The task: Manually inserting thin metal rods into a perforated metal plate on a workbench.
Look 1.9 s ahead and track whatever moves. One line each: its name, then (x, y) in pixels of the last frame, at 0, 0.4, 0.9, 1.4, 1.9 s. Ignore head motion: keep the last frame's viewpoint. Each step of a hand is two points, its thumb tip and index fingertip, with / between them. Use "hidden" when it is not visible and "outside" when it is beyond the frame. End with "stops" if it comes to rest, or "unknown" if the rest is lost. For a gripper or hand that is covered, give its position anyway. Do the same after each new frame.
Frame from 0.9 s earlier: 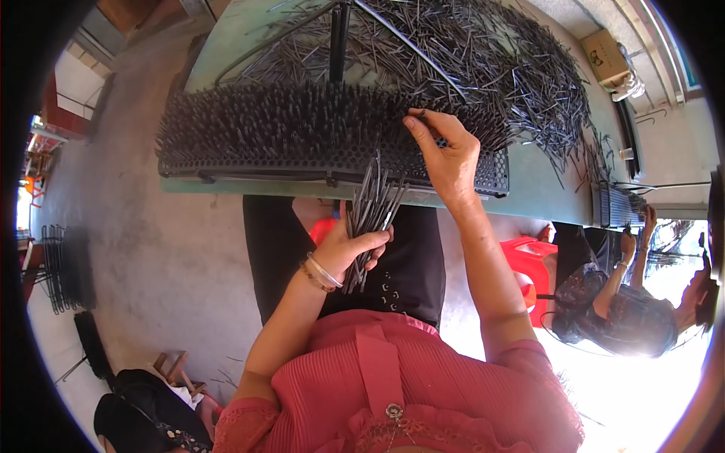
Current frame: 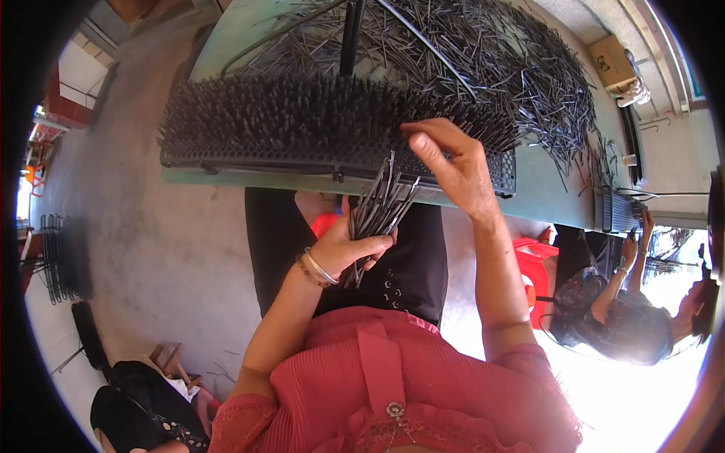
small pinch of thin metal rods: hidden (396, 161) (408, 123) (404, 135) (412, 131)
right hand: (411, 144)/(409, 131) (418, 138)/(413, 134) (433, 113)/(433, 104) (426, 128)/(424, 117) (434, 123)/(434, 116)

